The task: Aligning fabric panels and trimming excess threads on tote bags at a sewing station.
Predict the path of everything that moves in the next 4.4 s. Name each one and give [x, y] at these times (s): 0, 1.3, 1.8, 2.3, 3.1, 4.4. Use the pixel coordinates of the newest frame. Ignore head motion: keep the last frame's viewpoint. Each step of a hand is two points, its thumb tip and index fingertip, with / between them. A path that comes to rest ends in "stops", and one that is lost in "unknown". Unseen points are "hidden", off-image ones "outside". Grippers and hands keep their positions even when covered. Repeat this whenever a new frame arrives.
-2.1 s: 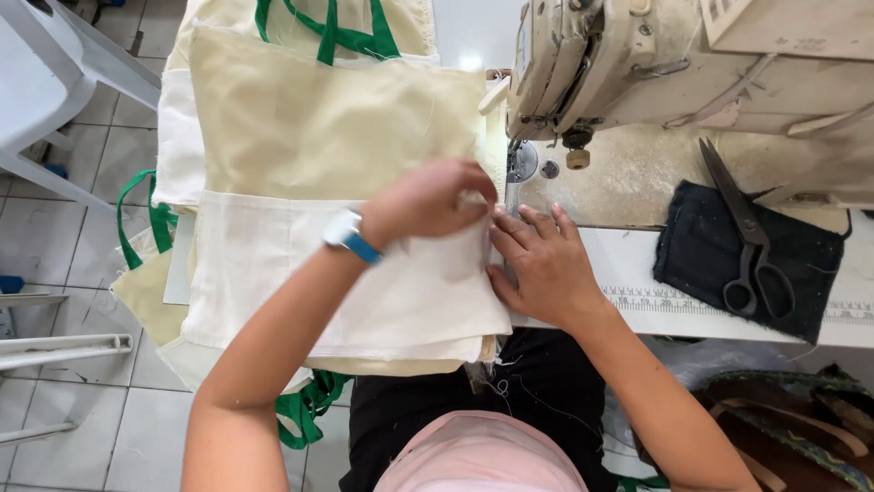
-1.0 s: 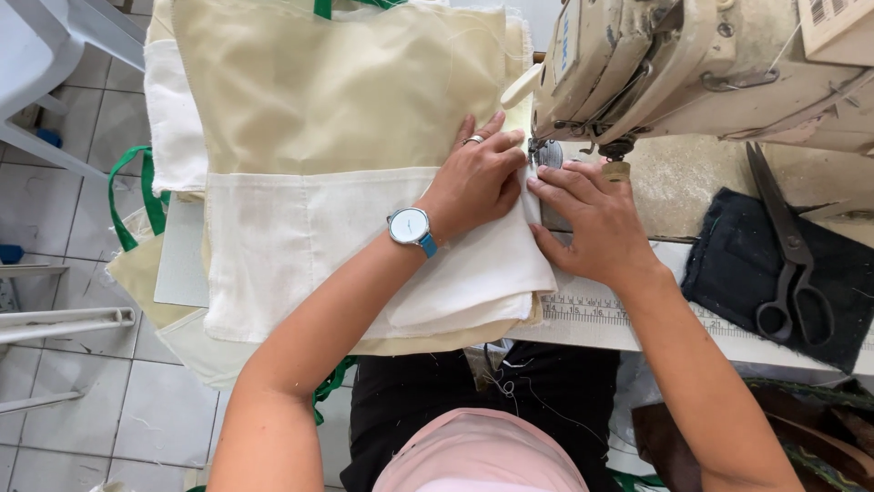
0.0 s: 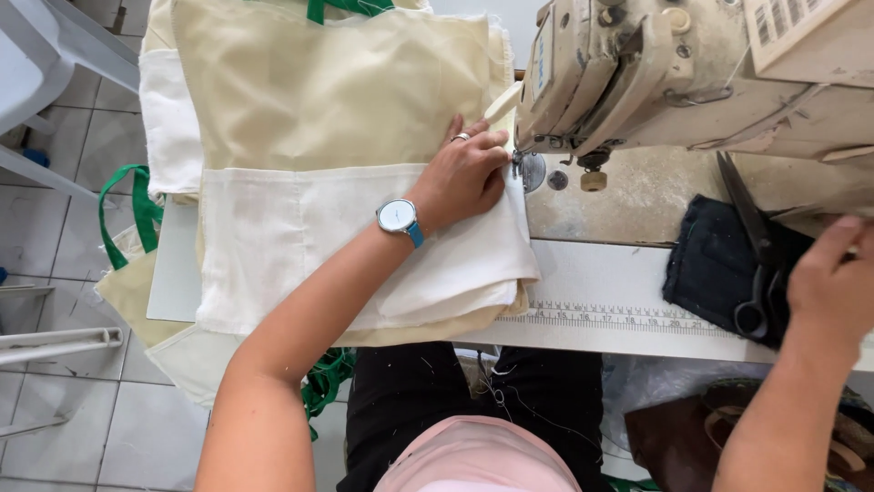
beige and white tote bag with green handles: [352, 167] [363, 174] [363, 174] [357, 149] [363, 106] [368, 74]
left hand: [497, 167]/[496, 177] [505, 314]/[516, 267] [518, 318]/[527, 251] [504, 289]/[519, 234] [493, 246]/[512, 227] [497, 200]/[500, 192]

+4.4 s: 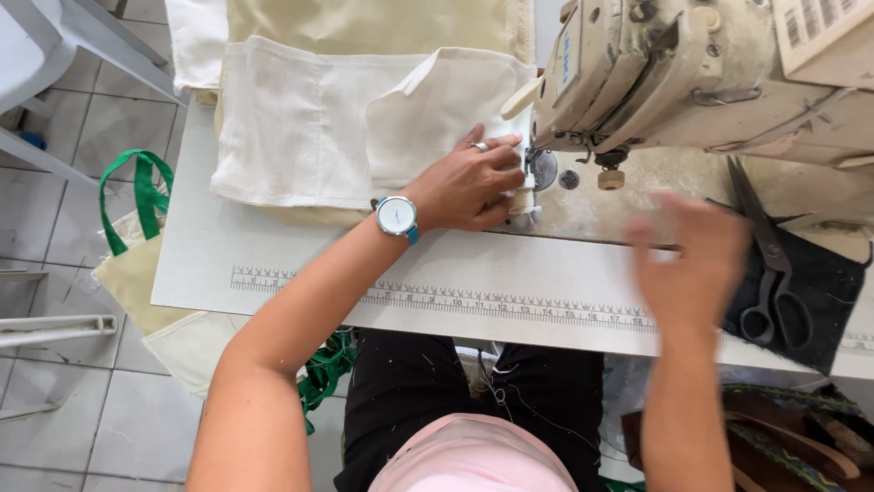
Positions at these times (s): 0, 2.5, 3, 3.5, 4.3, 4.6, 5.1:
beige and white tote bag with green handles: [380, 66] [168, 226] stops
beige and white tote bag with green handles: [157, 321] [157, 321] [167, 330] outside [342, 196] [361, 235] [353, 236]
left hand: [505, 199]/[509, 191] [385, 346]/[386, 339] [256, 330]/[244, 326] outside [146, 287]/[188, 256] [238, 296]/[204, 268] [207, 252]/[157, 205]

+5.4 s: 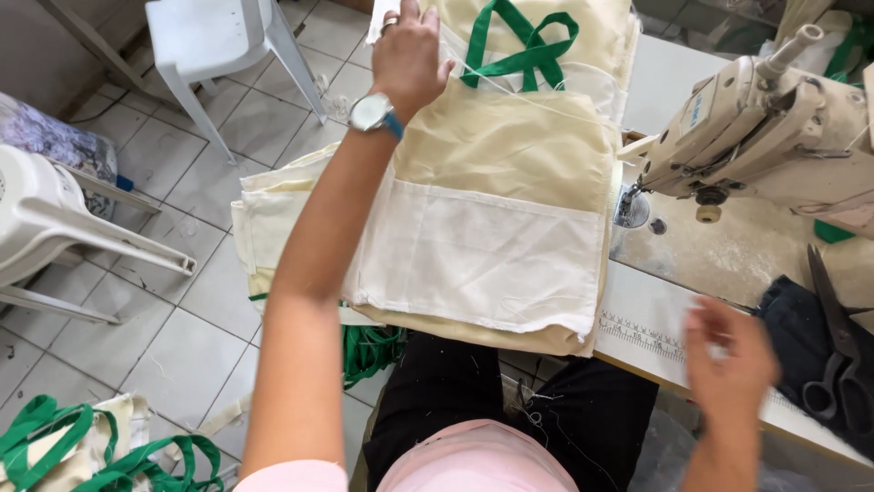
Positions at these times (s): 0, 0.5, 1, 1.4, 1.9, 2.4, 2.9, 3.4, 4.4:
beige and white tote bag with green handles: [492, 202] [486, 212] [496, 243] [492, 238] [495, 240] [503, 247] [497, 243] [581, 277] [472, 198]
large black scissors: [840, 348] [824, 287] [809, 293] [732, 311] [622, 298] [775, 311] [836, 359] stops
left hand: [454, 65]/[432, 13] [520, 94]/[490, 116] [547, 255]/[534, 259] [516, 253]/[514, 258] [517, 259]/[513, 267] [189, 262]/[138, 252] [403, 303]/[377, 251] [531, 384]/[535, 325] [316, 139]/[208, 118]
right hand: [695, 319]/[703, 302] [796, 332]/[823, 301] [804, 305]/[824, 302] [722, 308]/[736, 300] [549, 275]/[575, 278] [765, 312]/[773, 293] [596, 378]/[604, 319] [589, 362]/[572, 332] [657, 265]/[599, 216]

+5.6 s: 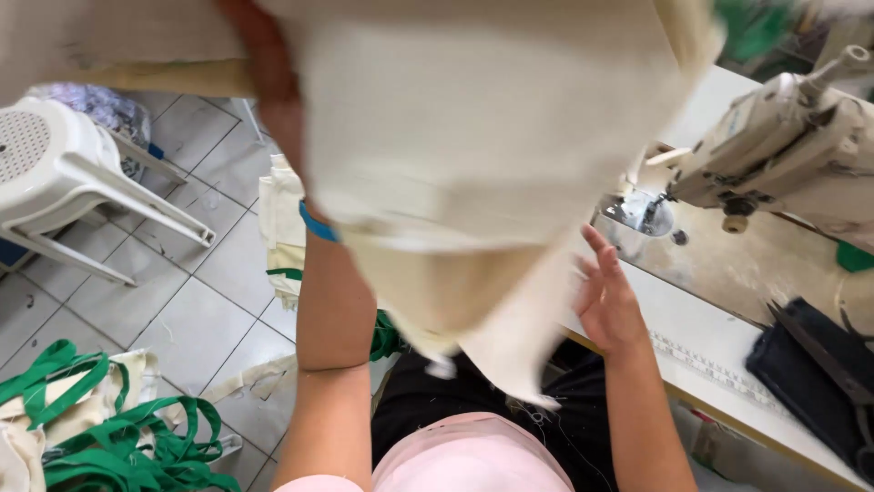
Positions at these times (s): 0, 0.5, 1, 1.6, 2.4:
beige and white tote bag with green handles: [471, 150] [447, 160] [452, 161] [469, 185] [478, 201]
left hand: [294, 69]/[305, 36] [391, 238]/[380, 237] [580, 304]/[580, 283] [585, 273]/[585, 262] [564, 282]/[579, 255]
right hand: [614, 259]/[586, 243] [728, 330]/[703, 292] [581, 304]/[586, 282] [712, 359]/[720, 383] [618, 314]/[616, 291]

